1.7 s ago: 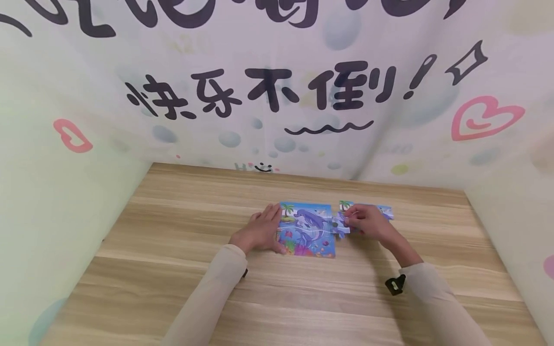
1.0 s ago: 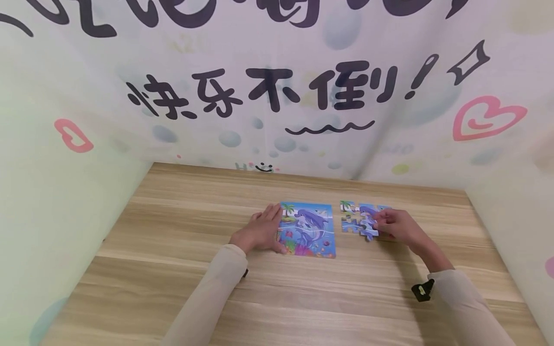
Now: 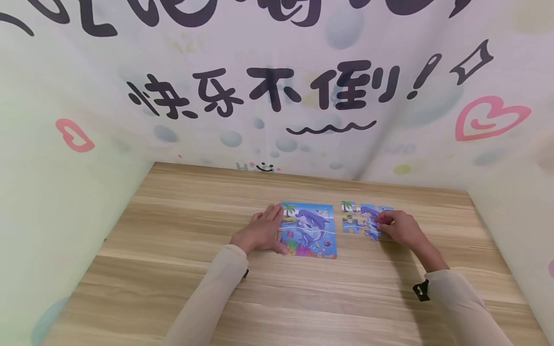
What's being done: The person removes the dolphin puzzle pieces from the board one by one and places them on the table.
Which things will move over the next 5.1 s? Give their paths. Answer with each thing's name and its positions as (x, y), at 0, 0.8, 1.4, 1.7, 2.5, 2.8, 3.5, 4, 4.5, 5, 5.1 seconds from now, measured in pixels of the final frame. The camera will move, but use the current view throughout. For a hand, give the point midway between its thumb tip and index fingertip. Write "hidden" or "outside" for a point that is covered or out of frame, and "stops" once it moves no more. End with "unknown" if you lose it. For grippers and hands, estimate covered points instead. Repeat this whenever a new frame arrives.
blue puzzle edge piece: (326, 231) (326, 231) (326, 231) (326, 231) (324, 230) (324, 229) (324, 229) (328, 227) (355, 224) (374, 226) (379, 227)
right hand: (375, 225) (374, 225) (366, 220) (352, 221) (323, 229) (323, 229) (322, 229) (331, 227) (358, 224) (377, 227) (382, 227)

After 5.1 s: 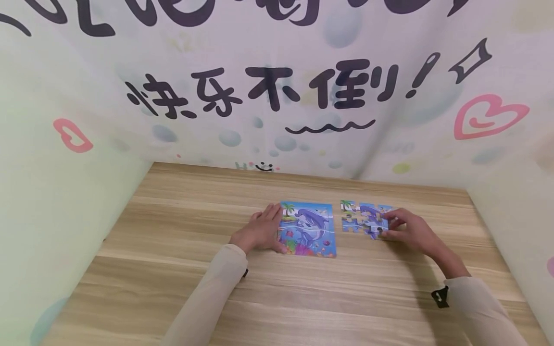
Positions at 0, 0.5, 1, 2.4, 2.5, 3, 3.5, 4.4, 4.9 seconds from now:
blue puzzle edge piece: (378, 226) (390, 228) stops
right hand: (381, 226) (392, 229) (393, 229) (391, 232) (391, 232) (389, 229) (367, 225) (318, 232) (301, 235)

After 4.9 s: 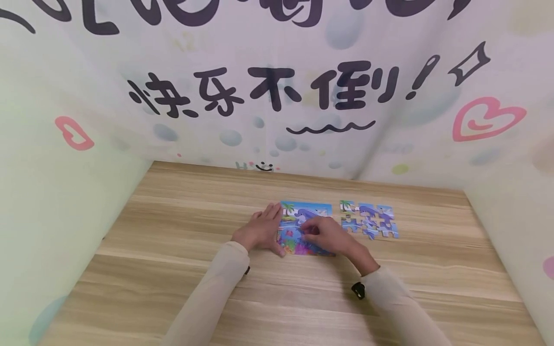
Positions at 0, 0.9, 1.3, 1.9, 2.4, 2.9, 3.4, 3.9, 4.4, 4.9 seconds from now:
puzzle corner piece with green coral: (290, 243) (290, 241) (290, 241) (297, 238) (321, 240) (341, 245) (351, 245) stops
right hand: (300, 234) (294, 236) (293, 234) (305, 233) (329, 235) (346, 239) (355, 239) stops

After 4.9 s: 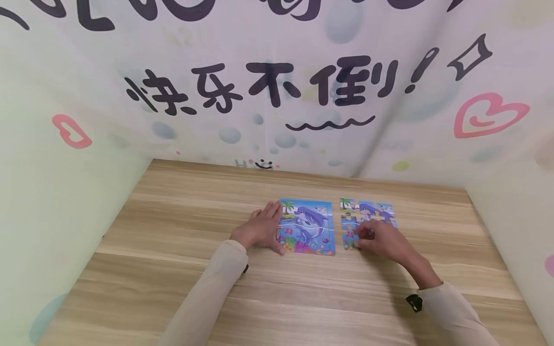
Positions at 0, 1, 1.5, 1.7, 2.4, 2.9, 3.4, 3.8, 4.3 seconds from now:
puzzle piece with pink coral: (306, 244) (306, 244) (305, 242) (305, 242) (316, 238) (343, 238) (367, 240) (375, 243) (374, 244)
right hand: (353, 239) (310, 238) (307, 241) (308, 241) (322, 234) (349, 233) (373, 236) (381, 238) (378, 241)

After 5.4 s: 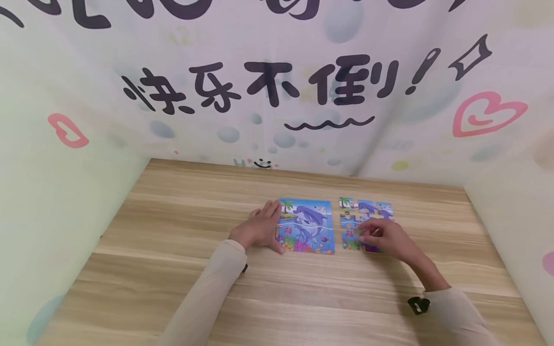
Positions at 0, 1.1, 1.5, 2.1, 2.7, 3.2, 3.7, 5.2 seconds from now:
blue puzzle corner piece with red fish: (325, 243) hidden hidden (325, 242) (324, 242) (335, 237) (356, 237) (391, 245)
right hand: (358, 235) (308, 238) (308, 238) (320, 237) (324, 238) (338, 232) (358, 233) (392, 241)

